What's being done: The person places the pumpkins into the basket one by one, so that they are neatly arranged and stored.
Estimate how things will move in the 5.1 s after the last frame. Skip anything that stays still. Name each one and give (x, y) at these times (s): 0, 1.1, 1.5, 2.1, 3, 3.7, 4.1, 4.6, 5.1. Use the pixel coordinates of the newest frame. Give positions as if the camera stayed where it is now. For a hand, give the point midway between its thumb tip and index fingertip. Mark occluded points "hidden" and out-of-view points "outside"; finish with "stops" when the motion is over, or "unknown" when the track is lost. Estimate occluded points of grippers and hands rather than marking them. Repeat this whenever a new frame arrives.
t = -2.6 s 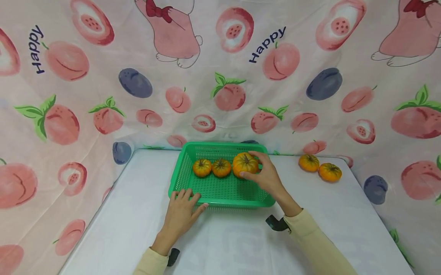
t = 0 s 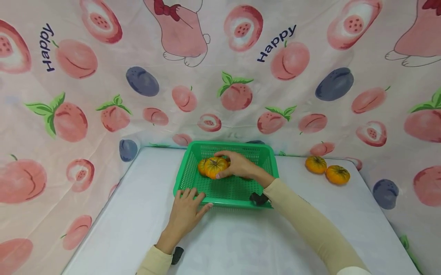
small orange pumpkin: (216, 167) (209, 172) (208, 176) (206, 181) (203, 185) (201, 186) stops
right hand: (216, 166) (209, 172) (208, 174) (207, 179) (203, 185) (202, 187) (201, 185) (201, 177) (203, 173)

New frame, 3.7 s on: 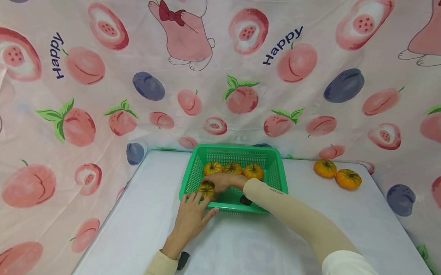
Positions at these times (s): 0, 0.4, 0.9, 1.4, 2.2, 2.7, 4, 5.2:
right hand: (207, 191) (207, 188) (206, 181) (208, 177) (218, 175) (226, 175) (258, 175) (292, 174)

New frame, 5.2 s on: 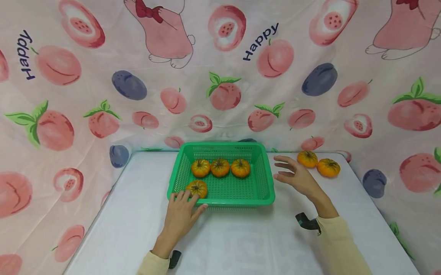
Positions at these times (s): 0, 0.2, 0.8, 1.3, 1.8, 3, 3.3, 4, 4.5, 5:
right hand: (276, 166) (280, 166) (293, 165) (303, 165) (315, 165) (336, 165) (338, 165) (339, 162) (336, 164) (335, 164)

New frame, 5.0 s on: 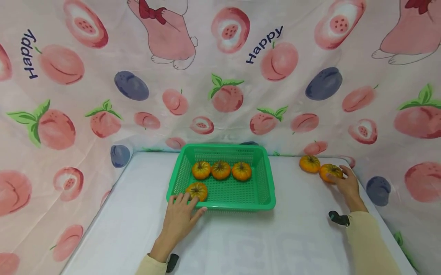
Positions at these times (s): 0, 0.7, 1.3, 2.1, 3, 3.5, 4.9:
small orange pumpkin: (331, 173) (331, 174) (336, 171) (336, 162) (331, 157) (322, 159) (290, 159)
right hand: (338, 169) (337, 171) (342, 168) (341, 159) (337, 153) (328, 155) (295, 156)

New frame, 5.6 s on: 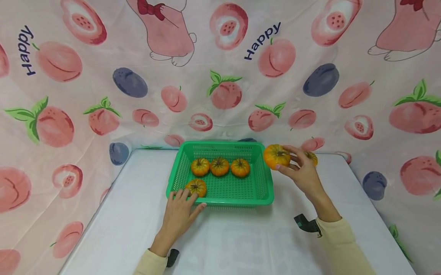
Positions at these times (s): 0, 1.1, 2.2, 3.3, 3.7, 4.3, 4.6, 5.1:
small orange pumpkin: (276, 157) (257, 167) (239, 175) (223, 179) (221, 181) (220, 183) (219, 184) (218, 187)
right hand: (281, 155) (260, 166) (242, 173) (225, 176) (222, 177) (220, 179) (218, 181) (218, 183)

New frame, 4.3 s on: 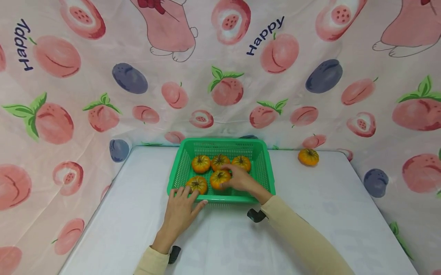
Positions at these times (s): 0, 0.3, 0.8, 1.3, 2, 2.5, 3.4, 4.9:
right hand: (221, 176) (219, 178) (219, 181) (221, 181) (223, 173) (229, 168) (248, 161) (286, 153)

